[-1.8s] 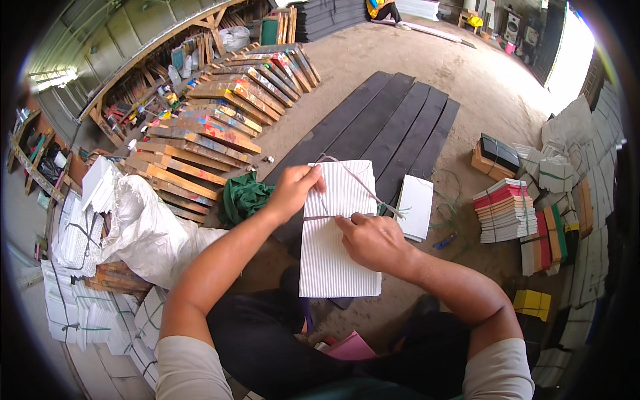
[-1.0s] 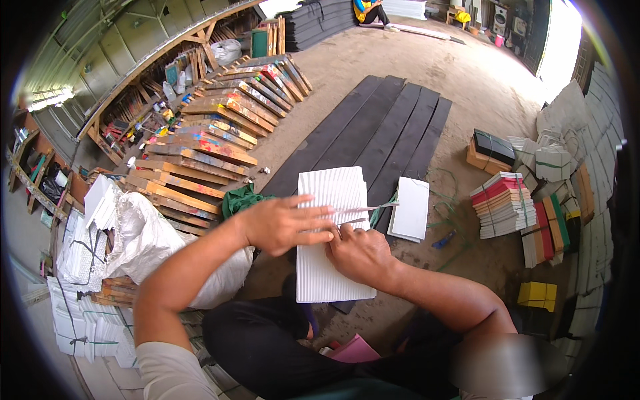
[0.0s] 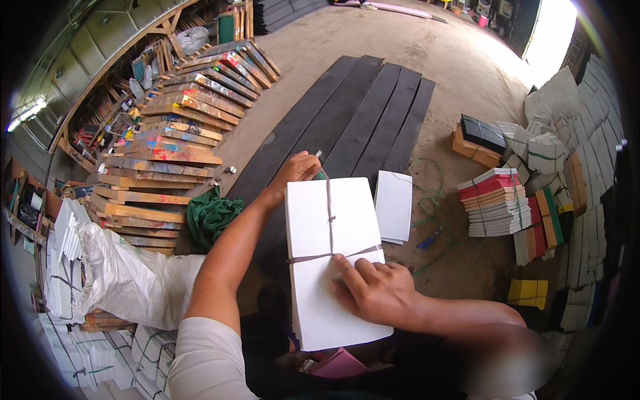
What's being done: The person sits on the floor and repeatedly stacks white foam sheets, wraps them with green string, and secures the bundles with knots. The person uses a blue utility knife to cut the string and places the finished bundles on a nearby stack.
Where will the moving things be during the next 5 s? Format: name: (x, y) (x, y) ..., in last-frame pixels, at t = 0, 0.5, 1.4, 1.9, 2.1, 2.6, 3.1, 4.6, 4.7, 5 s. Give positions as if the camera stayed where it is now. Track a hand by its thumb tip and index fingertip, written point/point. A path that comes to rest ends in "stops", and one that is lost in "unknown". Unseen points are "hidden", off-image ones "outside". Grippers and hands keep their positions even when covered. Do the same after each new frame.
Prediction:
stack of white foam sheets: (338, 262) (387, 257) (387, 248) (325, 206) (288, 213) (256, 223) (276, 231) (309, 271) stops
green and brown string: (331, 225) (331, 207) (385, 245) (360, 223) (345, 211) (333, 309) (345, 319) (293, 271) (294, 273) (297, 248)
left hand: (324, 170)/(312, 172) (303, 209)/(297, 215) (320, 286)/(325, 281) (318, 273)/(309, 268) (306, 278)/(301, 273) (330, 287)/(332, 290) (332, 291)/(335, 295) (284, 254)/(279, 272) (287, 252)/(281, 269) (300, 216)/(298, 226)
right hand: (340, 284)/(344, 255) (465, 259)/(462, 245) (470, 239)/(465, 229) (321, 116)/(326, 113) (265, 124)/(268, 119) (206, 169)/(208, 164) (249, 196)/(251, 197) (294, 254)/(297, 258) (294, 258)/(298, 261) (296, 259)/(310, 260)

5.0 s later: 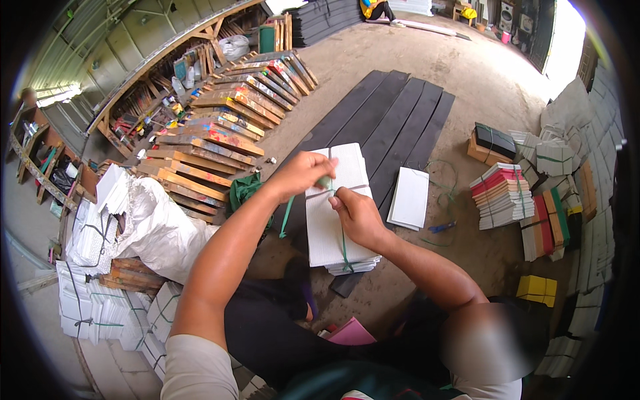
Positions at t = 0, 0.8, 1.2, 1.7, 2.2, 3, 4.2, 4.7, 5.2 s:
stack of white foam sheets: (340, 210) (350, 200) (354, 199) (362, 203) (358, 203) (360, 203) (360, 203) (360, 188) (361, 178)
green and brown string: (333, 194) (329, 174) (347, 172) (348, 169) (317, 151) (349, 165) (360, 180) (355, 155) (364, 162)
left hand: (338, 170)/(335, 181) (338, 178)/(335, 172) (355, 182)/(355, 176) (368, 183)/(369, 177) (368, 177)/(364, 163) (368, 169)/(372, 172) (341, 186)/(331, 200) (336, 174)/(334, 188) (349, 174)/(340, 183)
right hand: (332, 199)/(342, 205) (342, 169)/(346, 168) (359, 167)/(364, 169) (363, 164)/(365, 161) (325, 161)/(333, 160) (376, 182)/(384, 181) (395, 151)/(397, 161) (376, 114)/(385, 125) (391, 111)/(393, 119)

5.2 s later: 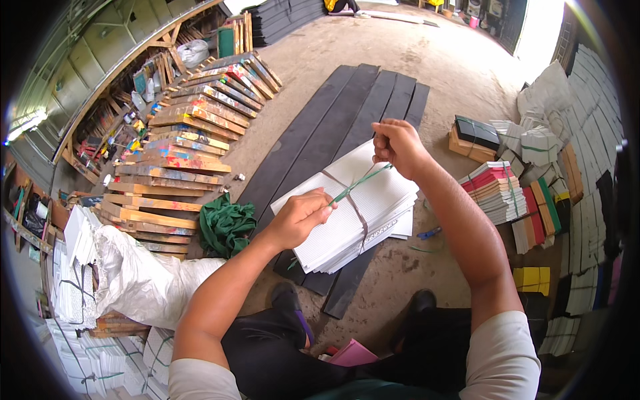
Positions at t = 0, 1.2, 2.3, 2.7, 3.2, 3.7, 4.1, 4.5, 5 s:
green and brown string: (348, 190) (349, 194) (359, 176) (352, 179) (356, 181) (359, 183) (353, 183) (344, 165) (360, 165)
left hand: (331, 207)/(321, 218) (342, 192)/(335, 186) (353, 188)/(344, 184) (349, 191)/(341, 193) (350, 190)/(345, 189) (354, 190)/(347, 191) (322, 138)/(339, 146) (349, 139)/(354, 130) (363, 175)/(361, 172)
right hand: (375, 123)/(378, 133) (309, 234)/(315, 239) (353, 203)/(366, 196) (352, 201)/(359, 200) (356, 203)/(364, 202) (363, 169)/(374, 171) (354, 164)/(360, 170) (347, 174)/(345, 167) (359, 164)/(363, 170)

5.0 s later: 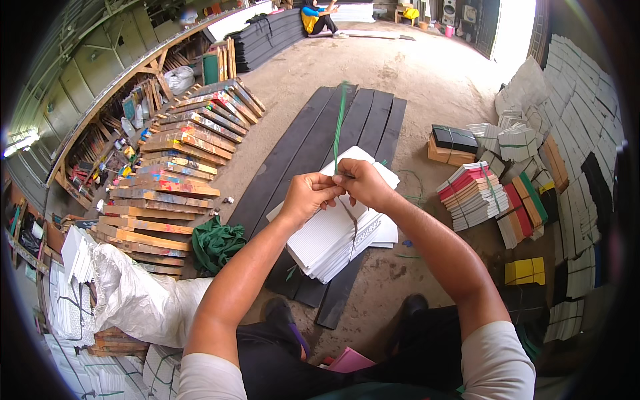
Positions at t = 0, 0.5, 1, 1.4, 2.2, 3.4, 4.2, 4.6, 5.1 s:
green and brown string: (337, 178) (337, 189) (333, 195) (334, 191) (338, 197) (329, 198) (335, 199) (334, 198) (331, 193)
left hand: (340, 187)/(338, 185) (338, 188)/(333, 192) (335, 188)/(334, 194) (335, 184)/(335, 193) (334, 183)/(334, 187) (327, 182)/(327, 190) (318, 186)/(320, 195) (320, 184)/(322, 193) (278, 195)/(283, 189)
right hand: (336, 177)/(340, 183) (346, 170)/(353, 172) (323, 171)/(330, 154) (336, 191)/(339, 183) (337, 198)/(341, 194) (337, 192)/(340, 189) (345, 172)/(347, 183) (343, 177)/(347, 181) (361, 163)/(367, 159)

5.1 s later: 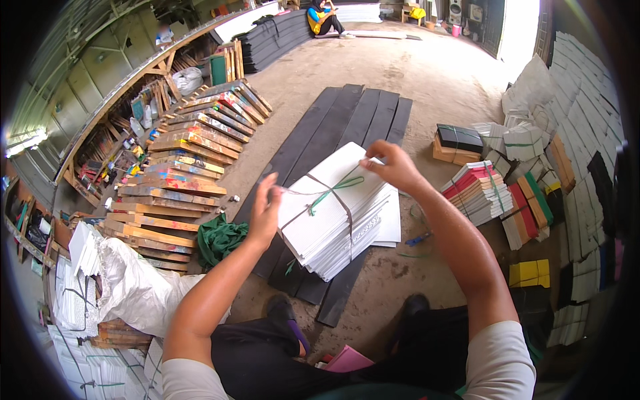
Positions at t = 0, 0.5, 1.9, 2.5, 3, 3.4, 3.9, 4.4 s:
stack of white foam sheets: (336, 211) (334, 208) (318, 225) (319, 229) (318, 230) (317, 219) (297, 163) (297, 161)
green and brown string: (333, 190) (335, 183) (309, 221) (310, 227) (310, 227) (307, 215) (292, 157) (287, 156)
left hand: (280, 191)/(286, 186) (266, 219)/(293, 222) (269, 229)/(273, 224) (266, 221)/(279, 221) (275, 219)/(289, 225) (277, 220)/(295, 229) (265, 178)/(253, 181) (301, 222)/(282, 215)
right hand: (362, 161)/(370, 157) (390, 141)/(377, 163) (366, 217)/(362, 213) (364, 192)/(357, 194) (355, 197)/(352, 199) (352, 210)/(352, 206) (312, 179)/(324, 175) (342, 216)/(357, 198)

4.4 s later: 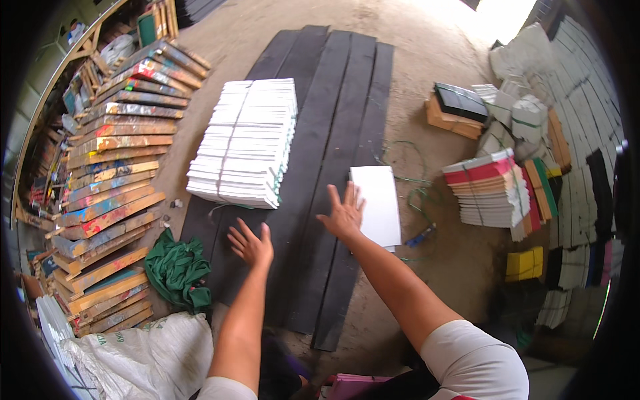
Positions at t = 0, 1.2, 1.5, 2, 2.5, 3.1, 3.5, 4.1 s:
white, red and tan foam bundle: (487, 190) (480, 203) (429, 224) (312, 272) (315, 270) (335, 282) stops
blue utility knife: (420, 236) (420, 236) (420, 236) (420, 236) (420, 236) (422, 235) (414, 241) (379, 245)
left hand: (266, 226)/(238, 219) (399, 247)/(396, 248) (338, 224)/(337, 220) (263, 263)/(240, 249) (259, 264)/(254, 272) (323, 281)/(319, 268) (325, 283)/(321, 277) (339, 279)/(322, 278)
right hand: (319, 213)/(337, 187) (495, 187)/(491, 191) (491, 208)/(488, 216) (364, 257)/(360, 260) (372, 246)/(359, 249) (408, 242)/(413, 232) (411, 249)/(413, 241) (382, 244)/(385, 234)

